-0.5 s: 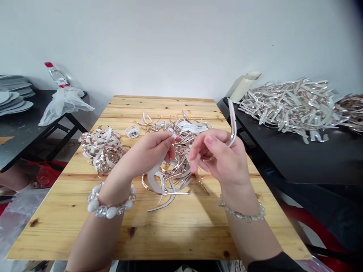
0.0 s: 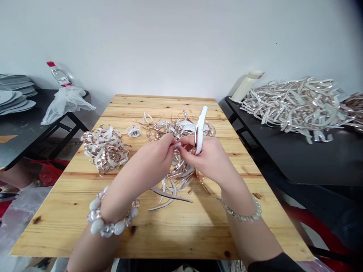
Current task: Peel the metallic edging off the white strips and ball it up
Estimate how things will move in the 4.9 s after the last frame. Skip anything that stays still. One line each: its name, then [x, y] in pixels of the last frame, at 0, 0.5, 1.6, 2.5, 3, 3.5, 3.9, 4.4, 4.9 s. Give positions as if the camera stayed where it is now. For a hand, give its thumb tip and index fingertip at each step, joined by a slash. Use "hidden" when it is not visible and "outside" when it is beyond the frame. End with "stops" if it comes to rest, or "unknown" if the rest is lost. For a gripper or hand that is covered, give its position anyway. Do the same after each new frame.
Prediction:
white strip with metallic trim: [200, 134] [206, 135] [214, 129] [231, 139] [242, 132] [250, 125] [227, 114] [277, 132] [229, 136]
white strip with metallic trim: [159, 190] [166, 189] [170, 177] [185, 137] [190, 138] [195, 141] [199, 145] [190, 134] [173, 129]
left hand: [172, 147]/[172, 153] [171, 143]/[172, 149] [174, 137]/[178, 133] [177, 131]/[182, 139] [177, 121]/[201, 138] [184, 128]/[198, 135] [174, 125]/[185, 130] [142, 112]/[159, 117] [152, 116]/[171, 121]
right hand: [180, 148]/[177, 154] [177, 140]/[170, 137] [185, 131]/[186, 134] [193, 140]/[196, 142] [211, 133]/[214, 144] [232, 129]/[235, 142] [263, 135]/[250, 142] [283, 143]/[242, 147] [185, 139]/[191, 139]

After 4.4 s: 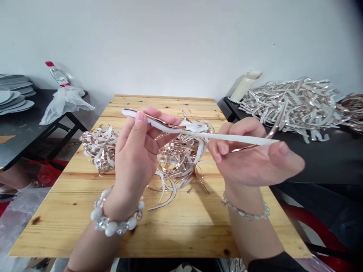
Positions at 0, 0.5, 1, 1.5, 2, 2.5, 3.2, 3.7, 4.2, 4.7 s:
white strip with metallic trim: [275, 130] [228, 135] [239, 136] [246, 135] [242, 134] [258, 125] [253, 122] [237, 144] [245, 144] [252, 140]
white strip with metallic trim: [190, 133] [173, 128] [170, 131] [174, 139] [173, 134] [191, 124] [194, 136] [196, 139] [196, 141] [187, 143]
left hand: [143, 111]/[159, 116] [153, 115]/[171, 120] [189, 131]/[203, 128] [198, 138]/[213, 134] [191, 136]/[206, 129] [173, 118]/[190, 114] [192, 132]/[206, 128] [185, 130]/[196, 131] [177, 128]/[190, 129] [180, 125]/[200, 126]
right hand: [281, 141]/[241, 146] [185, 138]/[191, 138] [198, 134]/[189, 140] [203, 131]/[195, 143] [197, 134]/[195, 140] [228, 122]/[227, 139] [230, 123]/[228, 140] [241, 119]/[242, 137] [246, 123]/[254, 138] [266, 102]/[259, 122]

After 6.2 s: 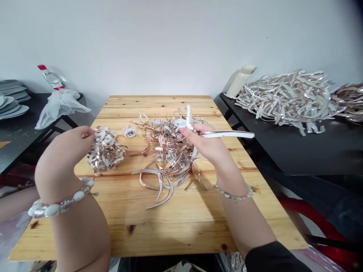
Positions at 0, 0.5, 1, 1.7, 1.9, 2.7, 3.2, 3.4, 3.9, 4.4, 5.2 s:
white strip with metallic trim: [224, 134] [185, 143] [233, 127] [242, 125] [244, 127] [228, 136] [233, 139] [238, 145] [218, 138] [228, 138] [255, 161]
white strip with metallic trim: [189, 119] [167, 136] [201, 115] [214, 110] [215, 135] [189, 111] [198, 107] [202, 102] [184, 120] [203, 121] [210, 105]
white strip with metallic trim: hidden [166, 131] [184, 111] [202, 103] [211, 102] [211, 94] [223, 101] [218, 107] [220, 91] [235, 83] [218, 135]
left hand: [95, 139]/[97, 144] [100, 131]/[85, 123] [95, 128]/[99, 128] [102, 115]/[75, 97] [138, 127]/[140, 126] [184, 145]/[183, 159] [186, 153]/[193, 164] [188, 146]/[191, 161] [183, 146]/[191, 162] [177, 144]/[187, 161] [180, 146]/[182, 160]
right hand: [180, 130]/[184, 139] [161, 144]/[169, 150] [192, 122]/[189, 122] [208, 113]/[202, 118] [213, 111]/[201, 116] [186, 123]/[187, 138] [193, 122]/[193, 140] [191, 127]/[195, 142] [189, 118]/[194, 146] [189, 125]/[194, 136] [181, 136]/[200, 144]

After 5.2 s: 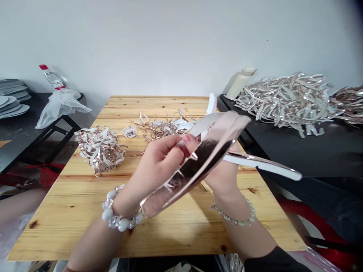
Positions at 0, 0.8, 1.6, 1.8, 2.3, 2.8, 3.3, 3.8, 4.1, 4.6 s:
white strip with metallic trim: [255, 162] [226, 138] [245, 154] [248, 145] [256, 142] [259, 159] [242, 170] [237, 162] [241, 151] [213, 153]
white strip with metallic trim: [211, 107] [193, 124] [210, 125] [212, 124] [218, 117] [207, 122] [201, 119] [214, 123] [224, 118] [225, 119]
white strip with metallic trim: [218, 136] [174, 121] [159, 126] [159, 125] [196, 139] [172, 133] [179, 130] [181, 135] [184, 133] [180, 135]
left hand: [181, 147]/[182, 161] [190, 147]/[184, 155] [185, 146]/[189, 151] [194, 155]/[198, 162] [190, 147]/[186, 163] [174, 128]/[179, 136] [177, 130]/[185, 126] [170, 132]/[183, 131] [162, 125]/[171, 127] [175, 124]/[192, 125]
right hand: [182, 137]/[201, 145] [186, 125]/[191, 136] [189, 129]/[186, 135] [194, 125]/[193, 131] [201, 121]/[198, 128] [179, 140]/[185, 142] [180, 137]/[174, 134] [191, 135]/[185, 140] [204, 131]/[205, 146] [211, 134]/[219, 150]

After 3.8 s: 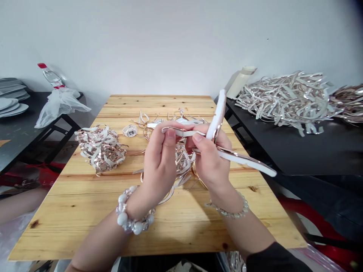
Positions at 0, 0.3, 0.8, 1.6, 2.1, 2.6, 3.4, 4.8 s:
white strip with metallic trim: [241, 159] [246, 148] [217, 151] [246, 150] [275, 146] [243, 149] [233, 135] [217, 148]
white strip with metallic trim: [217, 121] [228, 115] [230, 117] [266, 116] [257, 108] [217, 122] [216, 122] [224, 135]
white strip with metallic trim: [184, 133] [187, 131] [183, 133] [183, 133] [140, 120] [155, 127] [176, 127] [161, 123]
left hand: [173, 130]/[186, 129] [164, 123]/[174, 125] [178, 122]/[195, 123] [155, 115]/[178, 113] [149, 114]/[168, 108] [181, 129]/[195, 112] [160, 118]/[179, 119] [172, 125]/[180, 121]
right hand: [194, 133]/[188, 138] [207, 129]/[208, 144] [216, 132]/[223, 148] [264, 123]/[251, 138] [222, 115]/[215, 119] [185, 132]/[186, 132] [201, 126]/[198, 132] [232, 111]/[229, 119]

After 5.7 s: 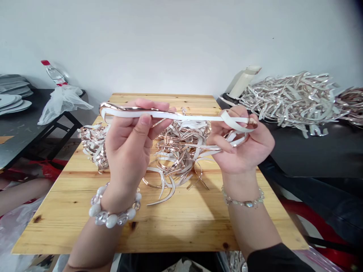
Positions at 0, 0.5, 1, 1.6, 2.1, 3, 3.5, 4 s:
white strip with metallic trim: [233, 144] [267, 135] [243, 129] [230, 129] [254, 123] [251, 125] [266, 123] [268, 133]
white strip with metallic trim: [231, 135] [282, 125] [221, 117] [205, 127] [234, 111] [232, 117] [239, 113] [247, 117]
white strip with metallic trim: [153, 114] [106, 101] [173, 126] [177, 126] [222, 109] [227, 112] [230, 136] [241, 139]
left hand: [153, 112]/[156, 107] [113, 102]/[111, 90] [189, 135]/[200, 134] [186, 147]/[192, 157] [114, 123]/[119, 118] [177, 150]/[174, 148] [180, 146]/[181, 151] [160, 122]/[159, 128]
right hand: [250, 115]/[244, 125] [252, 107]/[244, 100] [192, 124]/[197, 123] [200, 131]/[188, 133] [221, 111]/[220, 121] [227, 122]/[221, 130] [235, 127]/[230, 141] [236, 134]/[230, 151]

